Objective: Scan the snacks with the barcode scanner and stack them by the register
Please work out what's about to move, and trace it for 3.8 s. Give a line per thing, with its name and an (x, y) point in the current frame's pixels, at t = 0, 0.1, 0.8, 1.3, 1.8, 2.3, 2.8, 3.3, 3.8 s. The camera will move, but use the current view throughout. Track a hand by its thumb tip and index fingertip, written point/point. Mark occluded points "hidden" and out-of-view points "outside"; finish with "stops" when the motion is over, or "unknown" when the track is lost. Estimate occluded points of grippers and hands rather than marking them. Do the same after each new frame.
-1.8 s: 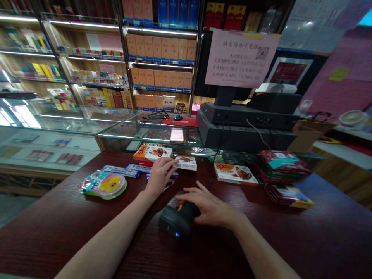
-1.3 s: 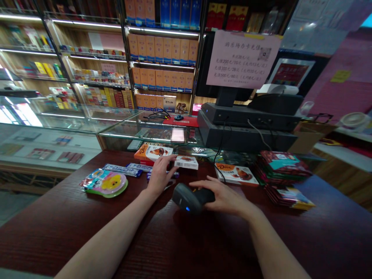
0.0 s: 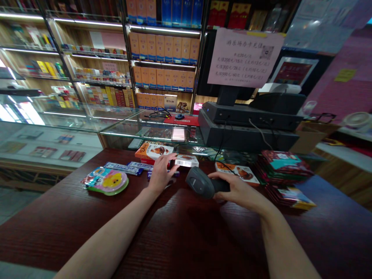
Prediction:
black handheld barcode scanner: (206, 185) (206, 185) (176, 211) (168, 213) (172, 210) stops
white and orange Dove chocolate box: (187, 160) (187, 160) (186, 160) (187, 160) (184, 161) (190, 163) (194, 166) (190, 159) (190, 155)
left hand: (177, 165)/(177, 155) (177, 165)/(176, 155) (176, 165)/(177, 156) (177, 166)/(179, 160) (174, 165)/(177, 159) (174, 168)/(178, 162) (174, 168)/(178, 162) (166, 160)/(169, 152) (174, 172)/(167, 147)
right hand: (214, 195)/(207, 181) (214, 196)/(206, 181) (187, 218)/(176, 202) (178, 222)/(168, 203) (190, 210)/(184, 190) (207, 175)/(206, 164) (211, 168)/(213, 158) (210, 168)/(212, 156) (211, 168)/(213, 154)

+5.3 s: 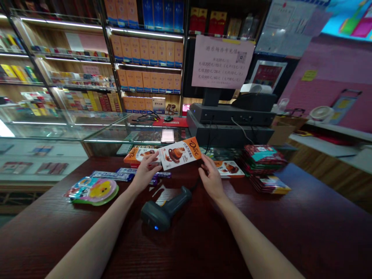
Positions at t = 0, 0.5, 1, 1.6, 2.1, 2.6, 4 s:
white and orange Dove chocolate box: (180, 153) (190, 151) (212, 157) (222, 163) (221, 166) (223, 166) (224, 164)
left hand: (161, 166)/(159, 152) (174, 170)/(171, 149) unknown
right hand: (201, 168)/(200, 154) (211, 167)/(210, 152) (229, 176)/(229, 161) (237, 179)/(237, 167) (237, 179)/(235, 169) (234, 185)/(230, 170) (228, 188)/(226, 172)

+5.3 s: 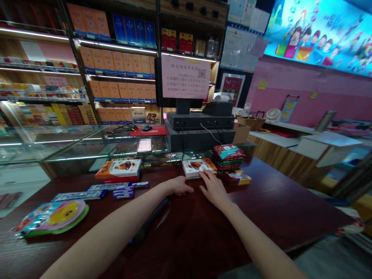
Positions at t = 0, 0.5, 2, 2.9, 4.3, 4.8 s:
white and orange Dove chocolate box: (119, 167) (119, 167) (119, 168) (125, 170) (153, 165) (153, 165)
left hand: (194, 192)/(192, 186) (168, 179)/(169, 173) (110, 170)/(97, 166) (108, 170)/(104, 165) (134, 176)/(132, 167) (135, 178)/(132, 168)
right hand: (203, 186)/(199, 172) (191, 184)/(187, 171) (137, 185)/(136, 167) (140, 184)/(144, 167) (171, 180)/(171, 169) (173, 180)/(173, 170)

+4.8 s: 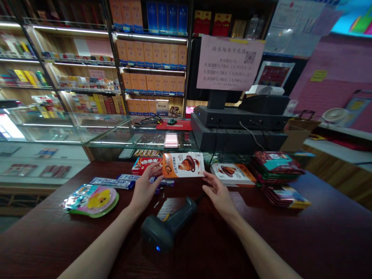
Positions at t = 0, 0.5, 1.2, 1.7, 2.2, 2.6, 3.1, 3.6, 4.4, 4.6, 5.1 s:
white and orange Dove chocolate box: (183, 165) (186, 167) (186, 166) (186, 171) (186, 174) (183, 177) (182, 181) (185, 178) (183, 174) (181, 172) (170, 162)
left hand: (164, 176)/(160, 164) (168, 182)/(160, 160) (168, 180)/(161, 161) (162, 174)/(161, 164) (172, 189)/(169, 165) (165, 179)/(168, 173) (163, 179)/(169, 175) (168, 183)/(175, 174) (172, 183)/(175, 178) (168, 181)/(172, 176) (156, 176)/(158, 170)
right hand: (203, 185)/(203, 173) (206, 183)/(206, 171) (206, 181)/(207, 169) (203, 180)/(203, 173) (198, 186)/(200, 179) (190, 195)/(195, 180) (198, 185)/(195, 189) (196, 184)/(195, 184) (195, 179)/(194, 179) (197, 180)/(196, 176) (196, 182)/(195, 175)

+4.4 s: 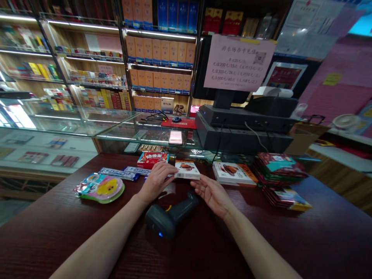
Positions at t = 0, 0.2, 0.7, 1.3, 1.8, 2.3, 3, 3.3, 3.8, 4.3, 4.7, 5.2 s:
black handheld barcode scanner: (170, 217) (170, 217) (170, 217) (170, 217) (169, 218) (169, 219) (184, 196) (188, 192) (188, 192) (181, 202) (171, 215) (171, 215)
white and orange Dove chocolate box: (187, 169) (185, 167) (175, 156) (160, 151) (158, 156) stops
left hand: (176, 177)/(179, 172) (173, 175)/(176, 170) (161, 169)/(164, 163) (153, 163)/(158, 157) (153, 163)/(156, 158) (159, 168)/(161, 163) (155, 167)/(156, 161) stops
right hand: (198, 175)/(197, 175) (199, 176)/(199, 172) (199, 177)/(198, 171) (184, 201)/(178, 186) (183, 208)/(175, 192) (181, 227)/(169, 196) (192, 203)/(186, 185) (196, 199)/(190, 184) (196, 200)/(190, 187) (188, 210)/(183, 192) (178, 223)/(172, 202) (180, 228)/(173, 201)

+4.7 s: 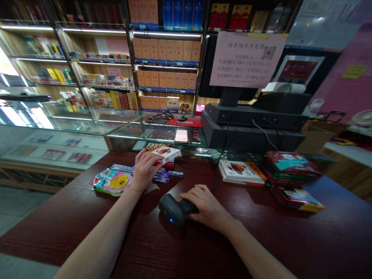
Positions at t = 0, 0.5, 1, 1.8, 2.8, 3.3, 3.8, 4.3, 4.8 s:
white and orange Dove chocolate box: (163, 153) (164, 153) (174, 155) (200, 174) (203, 165) (201, 165) (215, 163) (241, 171) (244, 172)
left hand: (162, 163)/(163, 159) (162, 162)/(163, 158) (168, 164)/(170, 160) (180, 177)/(185, 172) (182, 176)/(177, 153) (181, 175)/(178, 157) (196, 174)/(194, 154) (223, 178)/(220, 160) (228, 179)/(226, 163)
right hand: (185, 217)/(179, 197) (186, 221)/(179, 196) (198, 185)/(196, 171) (218, 168)/(214, 163) (222, 168)/(226, 165) (225, 169)/(223, 164) (239, 174)/(240, 164) (259, 184)/(263, 175) (258, 186)/(265, 176)

